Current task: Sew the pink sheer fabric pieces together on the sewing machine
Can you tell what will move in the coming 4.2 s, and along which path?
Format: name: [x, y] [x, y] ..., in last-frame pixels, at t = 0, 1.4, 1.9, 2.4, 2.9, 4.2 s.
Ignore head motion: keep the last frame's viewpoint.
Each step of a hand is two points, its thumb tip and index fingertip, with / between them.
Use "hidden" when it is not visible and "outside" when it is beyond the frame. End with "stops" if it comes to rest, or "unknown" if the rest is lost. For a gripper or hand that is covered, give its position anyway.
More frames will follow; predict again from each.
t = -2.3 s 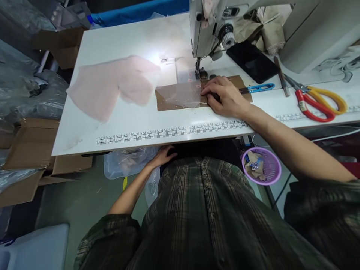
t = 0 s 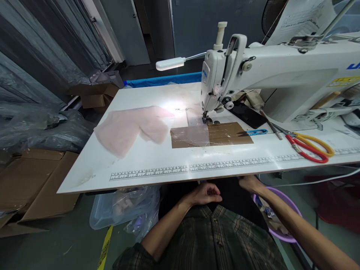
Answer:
pink sheer fabric piece: [195, 135] [194, 146] [193, 145] [201, 143] [200, 141] [198, 141]
left hand: [227, 207]/[220, 204] [181, 101]/[187, 101] [187, 94]/[190, 91] [200, 147]/[201, 146] [198, 134]/[200, 135] [205, 143]/[205, 144]
right hand: [234, 182]/[235, 184] [213, 134]/[205, 134] [213, 133]/[205, 133] [218, 127]/[210, 127] [218, 128]/[210, 127] [217, 130]/[206, 129]

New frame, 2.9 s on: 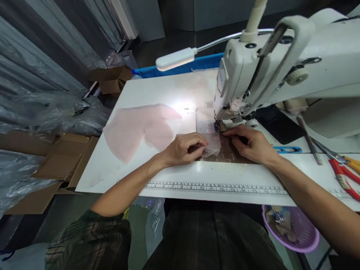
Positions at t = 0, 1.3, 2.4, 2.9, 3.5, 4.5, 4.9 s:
pink sheer fabric piece: [209, 146] [208, 145] [211, 144] [211, 142] [208, 132] [207, 128] [206, 124]
left hand: [205, 150]/[208, 151] [213, 160]/[213, 160] [211, 157]/[213, 160] [213, 149]/[213, 151] [213, 143]/[215, 142] [215, 144]/[214, 144] [213, 145]/[214, 145]
right hand: [233, 140]/[222, 137] [230, 142]/[217, 138] [228, 144]/[217, 139] [227, 145]/[217, 139] [226, 143]/[216, 134] [228, 143]/[217, 137] [227, 144]/[215, 138]

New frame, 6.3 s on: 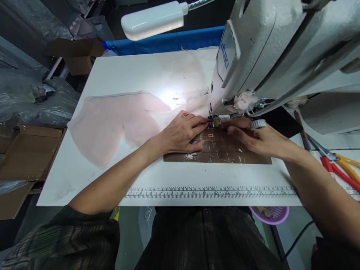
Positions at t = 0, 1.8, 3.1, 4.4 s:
pink sheer fabric piece: [194, 106] [186, 68] [184, 76] [184, 76]
left hand: [204, 143]/[209, 128] [179, 88]/[183, 77] [107, 96]/[103, 93] [94, 111]/[99, 111]
right hand: [229, 130]/[222, 132] [226, 132]/[221, 125] [223, 133]/[221, 124] [224, 135]/[223, 128]

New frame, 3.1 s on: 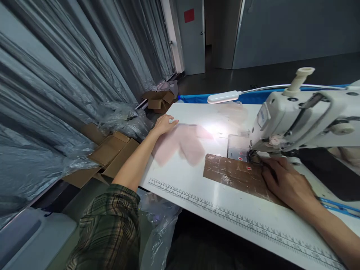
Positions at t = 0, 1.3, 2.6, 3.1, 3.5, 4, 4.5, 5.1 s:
pink sheer fabric piece: hidden [179, 144] [178, 144] [178, 146] [204, 217] [250, 238] [235, 184] [234, 179]
left hand: [177, 122]/[174, 120] [167, 129]/[169, 130] [172, 131]/[166, 125] [166, 128]/[164, 124] [165, 128]/[164, 122] [270, 235]/[266, 210] [228, 155]/[222, 156] [224, 144]/[219, 148]
right hand: [263, 168]/[261, 161] [264, 169]/[264, 165] [189, 135]/[189, 124] [182, 142]/[182, 146] [238, 231]/[226, 215] [251, 201]/[251, 205] [253, 169]/[252, 166] [259, 159]/[261, 171]

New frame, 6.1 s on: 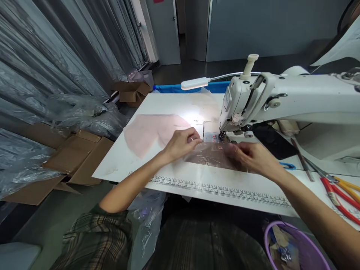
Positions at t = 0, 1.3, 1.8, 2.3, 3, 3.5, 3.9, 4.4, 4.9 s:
pink sheer fabric piece: [201, 106] hidden [202, 108] [200, 121] [196, 116] [197, 114] [199, 112] [203, 109] [199, 107]
right hand: [226, 145]/[231, 156] [230, 153]/[225, 155] [227, 152]/[223, 155] [227, 153]/[222, 156] [226, 150]/[222, 155] [226, 150]/[222, 154] [226, 152]/[223, 156] [225, 153]/[222, 155] [225, 149]/[223, 155]

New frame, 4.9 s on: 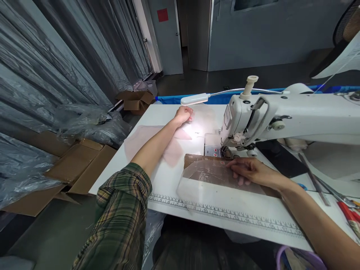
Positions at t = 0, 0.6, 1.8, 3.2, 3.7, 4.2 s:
pink sheer fabric piece: [209, 184] [213, 178] [225, 247] [211, 175] [208, 178] [213, 210]
left hand: [191, 114]/[194, 114] [204, 166]/[202, 160] [241, 245]/[253, 248] [199, 147]/[193, 150] [195, 148]/[192, 148] [244, 209]/[244, 192]
right hand: [229, 167]/[226, 172] [237, 156]/[233, 168] [256, 264]/[214, 210] [229, 156]/[230, 163] [226, 163]/[227, 162] unknown

